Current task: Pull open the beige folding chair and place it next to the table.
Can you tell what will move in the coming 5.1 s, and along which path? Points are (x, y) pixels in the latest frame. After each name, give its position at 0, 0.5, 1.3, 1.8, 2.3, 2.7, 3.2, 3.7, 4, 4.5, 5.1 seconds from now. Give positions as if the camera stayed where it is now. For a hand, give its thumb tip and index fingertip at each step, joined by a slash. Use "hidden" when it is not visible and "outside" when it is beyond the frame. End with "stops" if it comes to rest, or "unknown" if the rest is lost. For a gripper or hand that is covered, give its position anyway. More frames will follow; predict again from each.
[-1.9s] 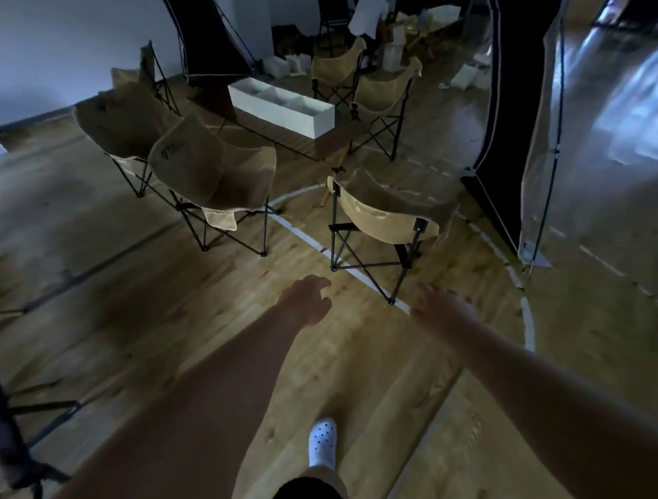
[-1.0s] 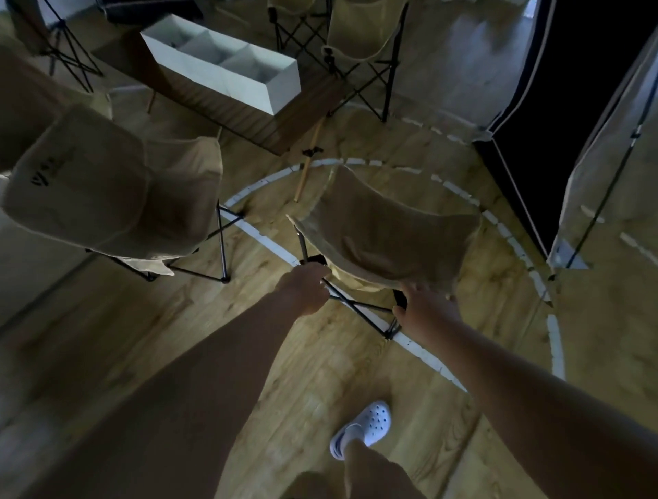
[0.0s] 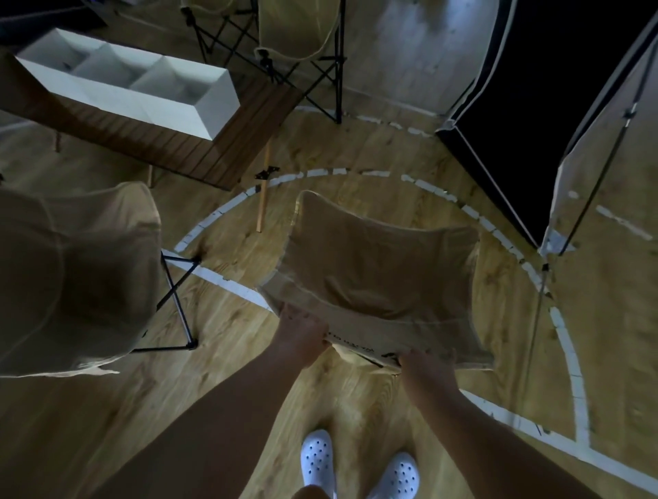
beige folding chair: (378, 283) (374, 280) (388, 252) (371, 221) (353, 207) (348, 199) (336, 200) (337, 200) (339, 191) stops
left hand: (329, 338)/(323, 328) (326, 324)/(326, 328) (405, 283)/(416, 288) (407, 225)/(411, 227) (408, 181)/(410, 182) (410, 158)/(412, 159) (396, 159)/(400, 162) (408, 146)/(399, 158) (395, 142)/(385, 161) (330, 211)/(319, 222) (178, 340)/(171, 345)
right hand: (409, 366)/(403, 358) (427, 349)/(426, 346) (491, 260)/(486, 263) (468, 185)/(467, 188) (449, 142)/(449, 148) (443, 117)/(444, 123) (434, 119)/(434, 126) (435, 117)/(432, 121) (422, 147)/(404, 137) (358, 176)/(348, 172) (214, 268)/(213, 249)

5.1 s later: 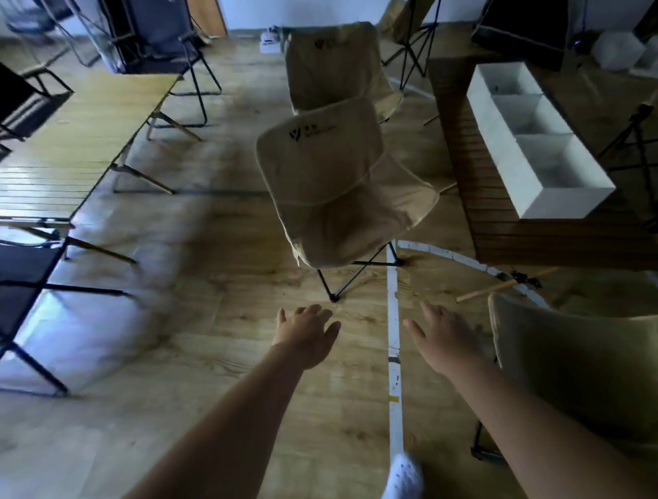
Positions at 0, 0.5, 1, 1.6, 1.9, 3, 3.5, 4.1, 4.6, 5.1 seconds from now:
beige folding chair: (344, 187) (344, 187) (344, 187) (344, 187) (344, 187) (342, 198) (348, 213) (363, 206) (376, 212) (391, 211)
left hand: (339, 320)/(333, 312) (260, 221)/(262, 221) (214, 144)/(215, 151) (212, 82)/(216, 89) (235, 68)/(248, 69) (315, 92)/(329, 98) (318, 114)/(329, 119) (319, 109)/(320, 116) (312, 127)/(316, 132) (318, 132)/(324, 139)
right hand: (406, 316)/(421, 300) (321, 226)/(338, 219) (281, 155)/(303, 152) (254, 120)/(278, 128) (265, 110)/(286, 119) (284, 97)/(293, 122) (276, 133)/(282, 135) (291, 136)/(285, 138) (305, 156)/(303, 165) (325, 165)/(324, 177)

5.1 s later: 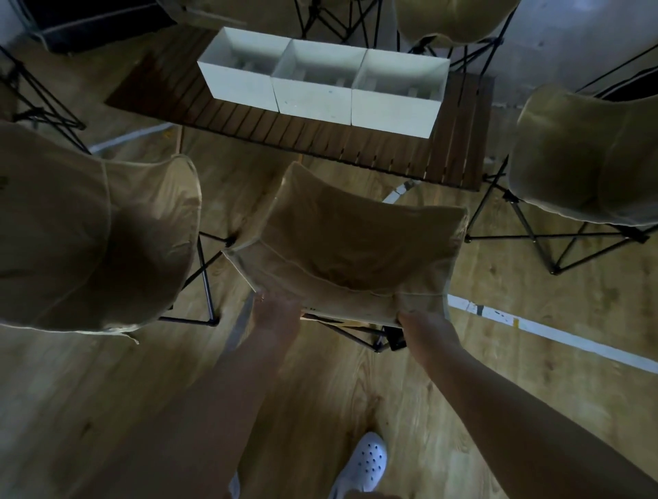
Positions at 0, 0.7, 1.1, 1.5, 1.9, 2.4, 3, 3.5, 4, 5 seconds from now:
beige folding chair: (101, 239) (101, 239) (101, 239) (101, 239) (101, 239) (101, 239) (101, 239) (101, 239) (111, 249) (156, 217)
left hand: (295, 305)/(298, 300) (282, 311)/(274, 269) (159, 310)/(155, 262) outside outside outside outside outside outside outside
right hand: (404, 315)/(407, 323) (355, 334)/(375, 283) (236, 321)/(265, 262) (59, 319)/(98, 259) outside outside outside/(17, 173) outside outside outside

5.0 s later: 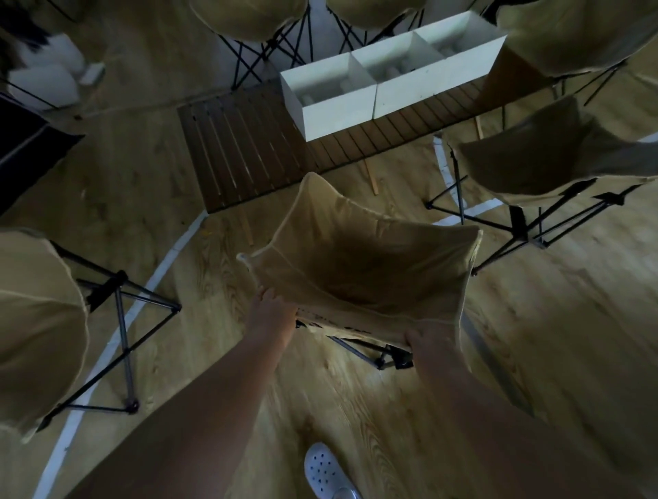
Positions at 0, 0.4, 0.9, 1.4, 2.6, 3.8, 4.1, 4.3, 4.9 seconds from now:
beige folding chair: (362, 270) (369, 257) (363, 242) (373, 238) (362, 247) (362, 247) (362, 247) (362, 247) hidden
left hand: (291, 315)/(292, 305) (312, 312)/(312, 302) (352, 308)/(346, 306) (373, 303)/(366, 299) (211, 403)/(179, 371) outside outside outside outside
right hand: (410, 356)/(407, 344) (431, 327)/(426, 322) (457, 275)/(453, 274) (478, 254)/(468, 251) (317, 337)/(312, 297) (12, 232)/(26, 200) outside outside outside

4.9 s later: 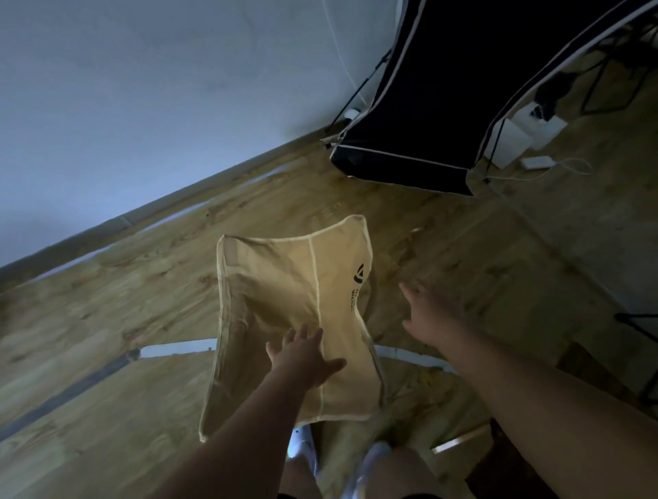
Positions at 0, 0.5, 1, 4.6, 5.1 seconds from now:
beige folding chair: (293, 324) (293, 324) (296, 323) hidden (423, 335)
left hand: (346, 359)/(319, 323) (382, 354)/(339, 333) (382, 382)/(355, 336) unknown
right hand: (401, 316)/(401, 277) (380, 279)/(358, 255) (378, 258)/(354, 260) unknown

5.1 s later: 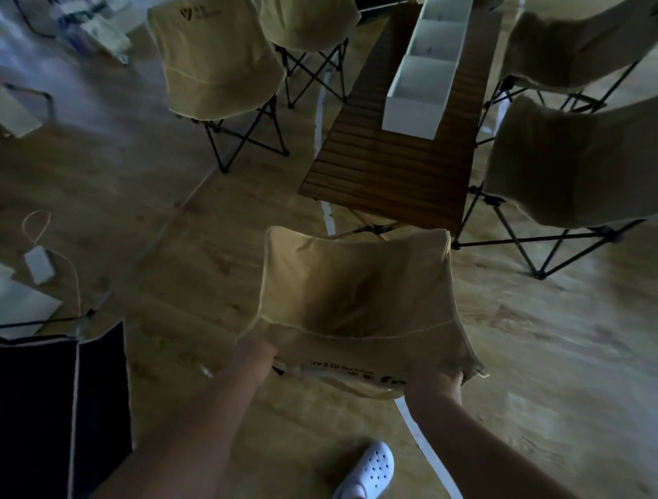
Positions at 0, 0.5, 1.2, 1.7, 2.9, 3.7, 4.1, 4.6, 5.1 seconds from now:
beige folding chair: (358, 309) (359, 312) (359, 315) (375, 318) (375, 318) (375, 318) (375, 318) (375, 318) hidden
left hand: (267, 346)/(275, 344) (258, 340)/(253, 332) (244, 348)/(253, 338) (294, 309)/(294, 281) (261, 144)/(270, 151) (261, 65)/(268, 74) (233, 51)/(242, 61) (199, 35)/(209, 46) (175, 4)/(186, 13)
right hand: (421, 388)/(418, 378) (393, 407)/(394, 398) (371, 410)/(371, 403) (366, 330)/(389, 311) (304, 170)/(318, 179) (283, 75)/(300, 87) (250, 73)/(264, 80) (213, 47)/(231, 55) (181, 22)/(198, 34)

